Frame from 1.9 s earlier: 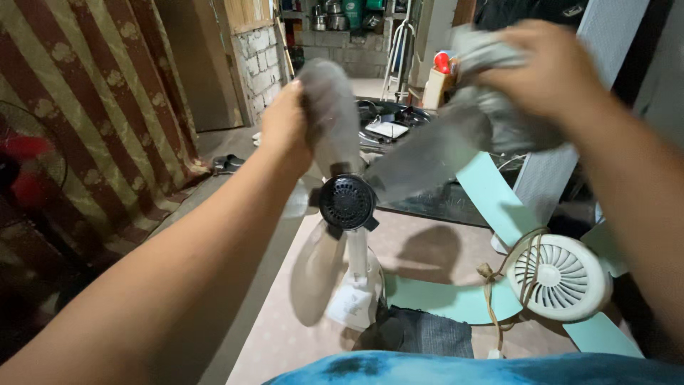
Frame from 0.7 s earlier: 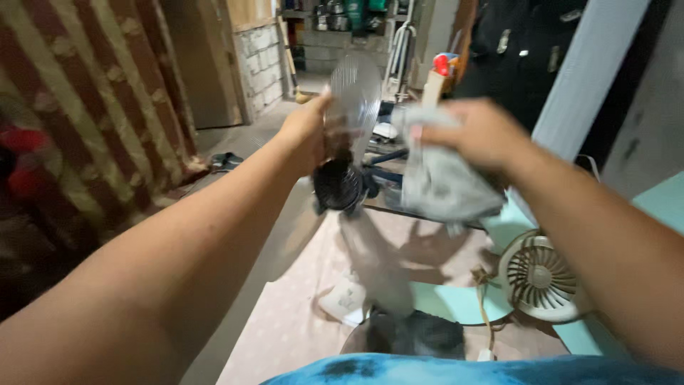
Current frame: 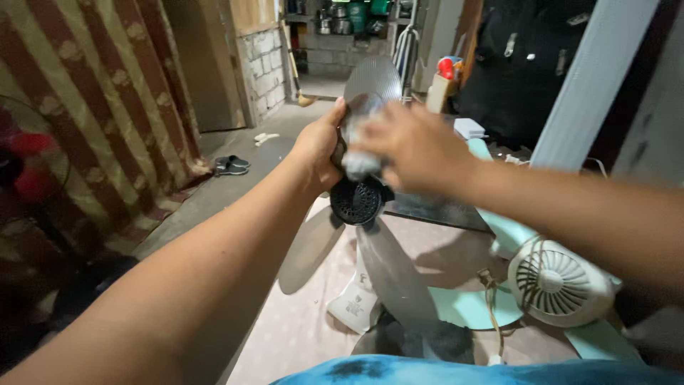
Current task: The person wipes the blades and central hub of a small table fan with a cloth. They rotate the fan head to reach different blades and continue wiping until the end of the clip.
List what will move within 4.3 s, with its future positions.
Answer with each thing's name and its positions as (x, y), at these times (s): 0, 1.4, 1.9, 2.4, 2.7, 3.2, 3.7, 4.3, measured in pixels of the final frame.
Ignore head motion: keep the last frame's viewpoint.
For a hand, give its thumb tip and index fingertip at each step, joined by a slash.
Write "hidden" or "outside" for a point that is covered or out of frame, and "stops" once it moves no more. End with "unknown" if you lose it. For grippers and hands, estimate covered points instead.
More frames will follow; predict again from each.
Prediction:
small white fan with translucent grey blades: (356, 199) (359, 201) (364, 199) (352, 198) (351, 191) (350, 194) (352, 185) (360, 189)
grey cloth: (363, 155) (376, 90) (395, 84) (425, 231) (465, 307) (423, 315) (416, 309) (477, 232)
left hand: (345, 98)/(373, 107) (347, 101)/(370, 108) (354, 98)/(378, 104) (358, 96)/(380, 101) (359, 92)/(379, 96) (367, 96)/(377, 101) (305, 304)/(287, 282) (316, 193)/(325, 205)
right hand: (388, 164)/(355, 140) (390, 115)/(380, 83) (402, 109)/(390, 76) (432, 230)/(411, 206) (452, 266)/(439, 268) (367, 265)/(389, 265) (370, 256)/(385, 264) (443, 191)/(462, 188)

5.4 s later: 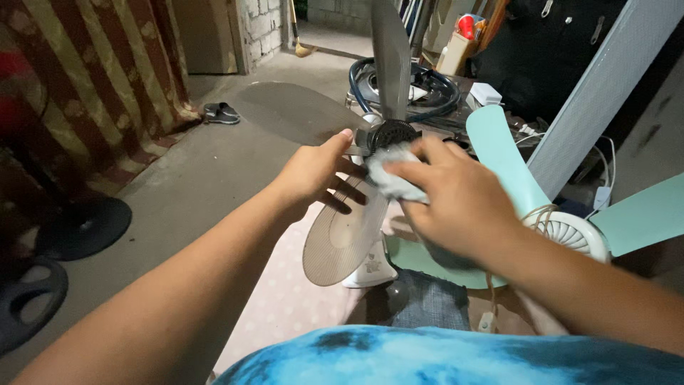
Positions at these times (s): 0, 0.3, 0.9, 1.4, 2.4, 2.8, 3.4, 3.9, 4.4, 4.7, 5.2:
small white fan with translucent grey blades: (390, 142) (383, 167) (394, 158) (393, 174) (375, 160) (344, 150) (341, 146) (352, 149) (344, 148) (353, 148) (361, 164)
grey cloth: (399, 179) (374, 118) (486, 83) (458, 189) (437, 218) (392, 251) (382, 201) (409, 192) (373, 240) (412, 225) (402, 175)
left hand: (347, 132)/(361, 155) (354, 133)/(365, 165) (356, 128)/(362, 159) (376, 123)/(368, 158) (375, 190)/(316, 123) (344, 185)/(334, 109) (355, 176)/(336, 115) (363, 144)/(355, 137) (344, 117)/(334, 114) (345, 132)/(338, 124) (367, 147)/(358, 136)
right hand: (404, 200)/(383, 160) (393, 135)/(382, 117) (417, 66)/(408, 36) (411, 145)/(402, 127) (430, 176)/(406, 157) (383, 212)/(360, 193) (390, 180)/(372, 138) (417, 160)/(406, 135) (363, 230)/(353, 197) (424, 194)/(418, 172) (396, 152)/(399, 122)

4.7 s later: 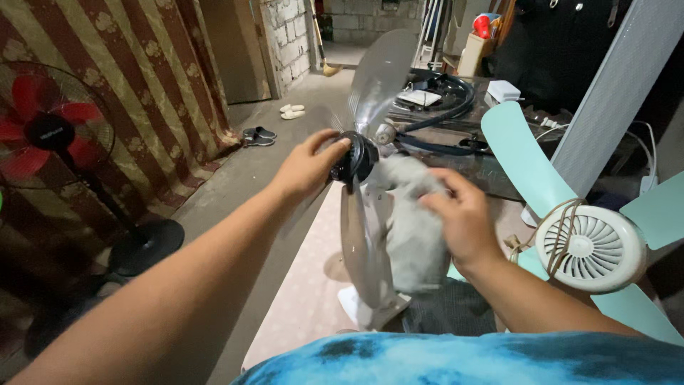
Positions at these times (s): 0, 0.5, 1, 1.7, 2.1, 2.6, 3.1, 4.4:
small white fan with translucent grey blades: (356, 158) (362, 173) (365, 163) (364, 163) (365, 162) (363, 159) (356, 160) (426, 164)
grey cloth: (415, 230) (397, 181) (433, 164) (391, 135) (412, 164) (402, 177) (422, 244) (473, 289)
left hand: (345, 143)/(341, 136) (364, 156)/(359, 147) (363, 153)/(356, 154) (371, 163)/(356, 155) (368, 165)/(350, 152) (369, 172)/(349, 145) (370, 168)/(332, 156) (411, 196)/(398, 176)
right hand: (423, 198)/(417, 176) (389, 159)/(390, 130) (442, 126)/(420, 127) (405, 138)/(399, 126) (413, 137)/(398, 145) (398, 147)/(398, 135) (441, 186)/(419, 195) (455, 207)/(466, 216)

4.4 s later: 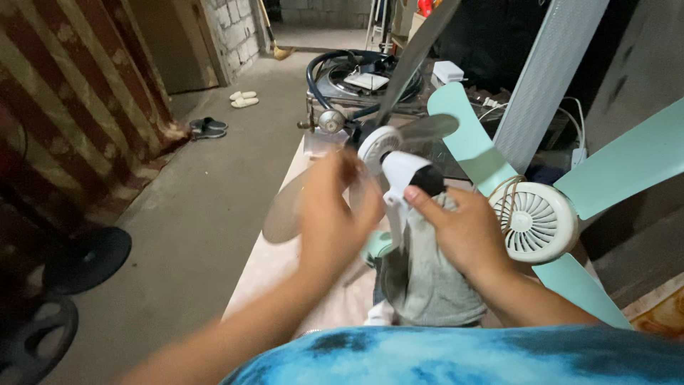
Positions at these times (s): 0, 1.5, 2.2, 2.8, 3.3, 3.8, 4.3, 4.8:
small white fan with translucent grey blades: (382, 153) (375, 131) (354, 123) (365, 129) (365, 167) (357, 180) (373, 198) (379, 184)
grey cloth: (430, 273) (463, 106) (424, 178) (417, 122) (386, 150) (419, 257) (410, 209) (432, 232)
left hand: (367, 185)/(353, 166) (401, 134)/(410, 167) (326, 118)/(380, 155) (339, 104)/(395, 152) (333, 135)/(388, 167) (341, 156)/(376, 188) (372, 161)/(410, 184) (355, 161)/(401, 195)
right hand: (410, 195)/(422, 202) (468, 33)/(495, 13) (408, 131)/(404, 113) (396, 91)/(405, 50) (380, 161)/(371, 126) (399, 221)/(384, 197) (379, 182)/(362, 152) (417, 177)/(417, 155)

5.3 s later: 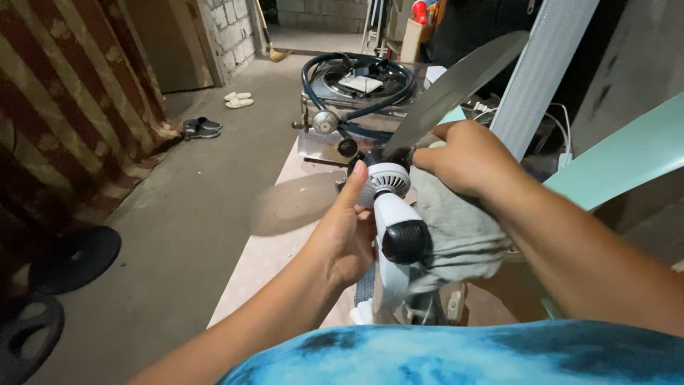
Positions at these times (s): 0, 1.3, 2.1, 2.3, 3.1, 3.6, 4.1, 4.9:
small white fan with translucent grey blades: (383, 184) (372, 172) (363, 193) (361, 178) (347, 175) (350, 175) (344, 178) (367, 184)
grey cloth: (454, 230) (433, 195) (396, 168) (405, 156) (592, 44) (472, 188) (441, 165) (409, 82)
left hand: (357, 166)/(398, 188) (356, 146)/(394, 184) (345, 153)/(395, 183) (351, 150)/(395, 178) (324, 152)/(368, 175) (324, 174)/(360, 201) (351, 164)/(356, 162) (369, 171)/(378, 176)
right hand: (419, 160)/(429, 139) (419, 129)/(391, 106) (393, 132)/(387, 82) (389, 119)/(393, 65) (580, 57)/(601, 16) (456, 117)/(445, 105) (406, 80)/(407, 85) (397, 62)/(385, 18)

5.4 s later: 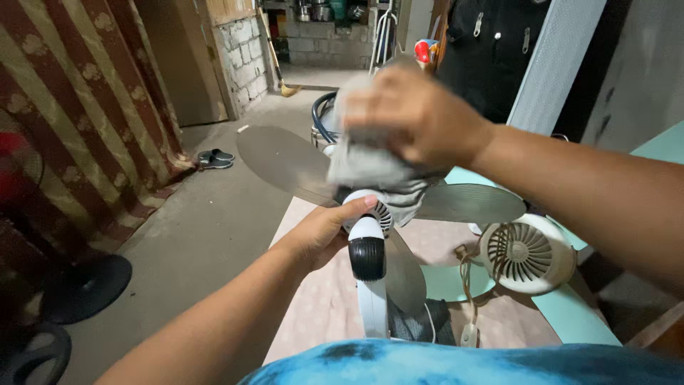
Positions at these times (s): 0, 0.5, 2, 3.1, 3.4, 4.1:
small white fan with translucent grey blades: (369, 216) (370, 219) (351, 217) (380, 226) (405, 228) (387, 230)
grey cloth: (376, 163) (397, 143) (451, 200) (363, 170) (395, 99) (367, 161)
left hand: (371, 200)/(377, 202) (372, 206)/(381, 207) (373, 78)/(409, 110) (331, 79)/(386, 89) (351, 88)/(403, 93) (344, 85)/(396, 95)
right hand: (392, 144)/(348, 127) (398, 100)/(385, 73) (429, 98)/(440, 78) (381, 183)/(347, 158) (405, 82)/(375, 43) (391, 167)/(358, 133)

